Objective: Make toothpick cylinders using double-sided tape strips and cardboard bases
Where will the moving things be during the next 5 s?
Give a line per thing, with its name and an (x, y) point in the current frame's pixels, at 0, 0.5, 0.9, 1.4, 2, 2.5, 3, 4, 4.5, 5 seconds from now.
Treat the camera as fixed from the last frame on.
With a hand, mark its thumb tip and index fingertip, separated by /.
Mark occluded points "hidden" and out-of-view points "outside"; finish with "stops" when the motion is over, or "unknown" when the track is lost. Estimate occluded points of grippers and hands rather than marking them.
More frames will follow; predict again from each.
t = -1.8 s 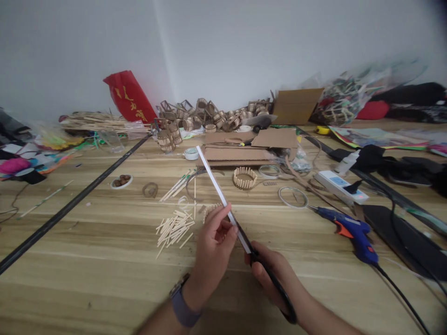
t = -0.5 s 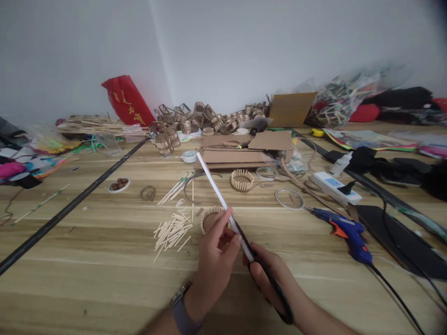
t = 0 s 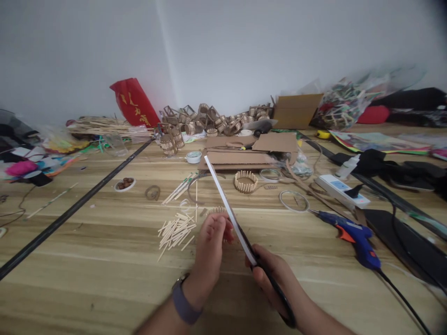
black scissors: (263, 268) (260, 268) (263, 271) (262, 272) (262, 272) (263, 272) (261, 274) (264, 274) stops
cardboard strip with white double-sided tape: (230, 210) (228, 217) (226, 214) (227, 217) (230, 218) (229, 218) (228, 218) (231, 220) (232, 221) (233, 225)
left hand: (225, 215)/(229, 220) (231, 220)/(230, 235) (234, 224)/(233, 238) (234, 224)/(234, 239) (238, 230)/(237, 244) (237, 229)/(237, 245) (233, 226)/(232, 244) (238, 231)/(236, 249) (239, 232)/(238, 251) (234, 229)/(231, 247)
right hand: (254, 271)/(249, 270) (249, 273)/(243, 268) (247, 275)/(241, 267) (246, 281)/(243, 268) (246, 277)/(241, 266) (242, 285)/(244, 268) (236, 274)/(244, 272) (244, 267)/(245, 270) (244, 266)/(245, 270) (244, 275)/(242, 270)

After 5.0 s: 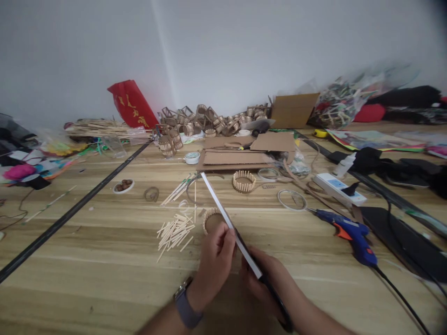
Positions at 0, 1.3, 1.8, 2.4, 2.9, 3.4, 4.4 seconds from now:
cardboard strip with white double-sided tape: (230, 225) (233, 225) (230, 228) (237, 235) (241, 239) (242, 241) (244, 251)
left hand: (232, 229)/(229, 247) (238, 233)/(236, 251) (229, 226)/(228, 244) (234, 231)/(231, 249) (239, 236)/(237, 253) (239, 234)/(236, 252) (236, 232)/(233, 250)
right hand: (243, 274)/(240, 270) (244, 267)/(237, 263) (243, 270)/(241, 273) (240, 268)/(239, 267) (239, 260)/(237, 265) (238, 267)/(241, 268) (242, 268)/(236, 264)

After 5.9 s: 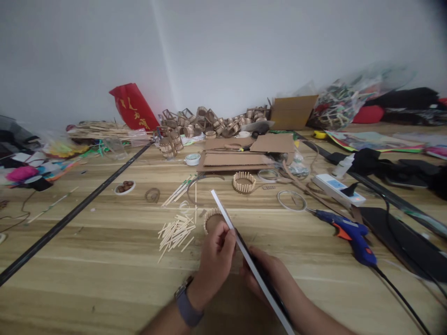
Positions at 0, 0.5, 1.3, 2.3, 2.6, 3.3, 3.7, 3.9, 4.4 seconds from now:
cardboard strip with white double-sided tape: (249, 259) (250, 260) (253, 264) (253, 267) (252, 267) (257, 270) (255, 272) stops
right hand: (244, 273)/(240, 271) (243, 268)/(239, 268) (244, 265)/(237, 261) (245, 268)/(235, 262) (244, 266)/(235, 264) (243, 263)/(238, 267) (245, 268)/(241, 273) (243, 268)/(239, 265) (243, 267)/(238, 264)

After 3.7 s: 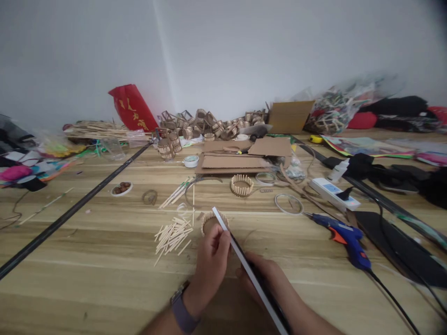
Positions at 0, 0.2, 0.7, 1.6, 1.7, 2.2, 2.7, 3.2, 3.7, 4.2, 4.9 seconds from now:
cardboard strip with white double-sided tape: (252, 276) (254, 277) (255, 278) (258, 282) (258, 283) (262, 286) (261, 288) (261, 290) stops
left hand: (227, 230)/(225, 248) (230, 232)/(228, 249) (233, 234)/(231, 251) (230, 233)/(229, 249) (231, 234)/(229, 250) (235, 238)/(232, 253) (229, 231)/(228, 248) (229, 233)/(228, 250) (232, 235)/(230, 251) (226, 231)/(227, 242) (234, 233)/(231, 248)
right hand: (242, 272)/(238, 277) (240, 272)/(236, 269) (240, 271)/(235, 268) (238, 273)/(236, 274) (238, 273)/(235, 272) (238, 271)/(236, 271) (238, 270)/(237, 275) (239, 273)/(235, 270) (241, 273)/(236, 271) (241, 274)/(238, 277) (241, 276)/(235, 270)

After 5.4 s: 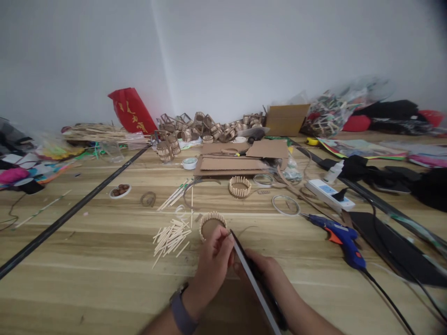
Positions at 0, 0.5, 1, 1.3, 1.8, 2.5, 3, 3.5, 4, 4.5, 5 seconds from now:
black scissors: (259, 278) (262, 257) (267, 261) (267, 262) (267, 265) (286, 228) (293, 230) stops
cardboard strip with white double-sided tape: (256, 288) (209, 291) (202, 298) (202, 300) (203, 300) (208, 299) (211, 297) (221, 298) (275, 299) (284, 247) (296, 261)
left hand: (234, 234)/(231, 247) (234, 229)/(228, 234) (240, 236)/(237, 241) (241, 239)/(237, 244) (241, 242)/(238, 247) (244, 240)/(238, 247) (246, 241)/(239, 248) (247, 243)/(241, 250) (236, 232)/(230, 240) (240, 241)/(239, 249) (240, 238)/(242, 243)
right hand: (237, 263)/(233, 268) (245, 251)/(250, 257) (247, 263)/(254, 265) (247, 263)/(254, 267) (252, 264)/(256, 270) (290, 230)/(284, 218) (249, 236)/(252, 245) (304, 198)/(307, 193) (238, 261)/(243, 278) (263, 237)/(261, 229) (251, 239)/(257, 253)

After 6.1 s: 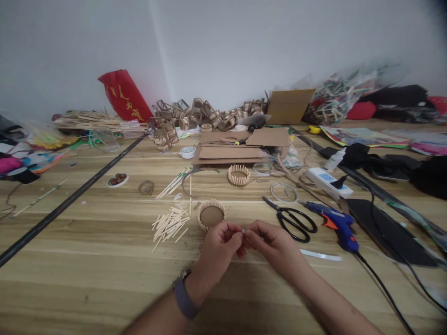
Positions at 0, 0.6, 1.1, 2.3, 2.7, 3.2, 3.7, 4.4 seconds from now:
cardboard strip with white double-sided tape: (290, 248) (296, 263) (291, 248) (284, 241) (283, 240) (284, 240) (281, 238) (265, 209)
left hand: (244, 235)/(242, 235) (238, 234)/(238, 233) (240, 237)/(241, 242) (239, 238)/(241, 242) (238, 237)/(241, 241) (240, 239)/(242, 242) (233, 223)/(230, 226) (212, 204)/(207, 207)
right hand: (245, 231)/(250, 245) (249, 229)/(247, 230) (248, 230)/(243, 235) (249, 231)/(245, 236) (247, 233)/(242, 237) (250, 233)/(248, 240) (257, 223)/(256, 231) (275, 209)/(272, 214)

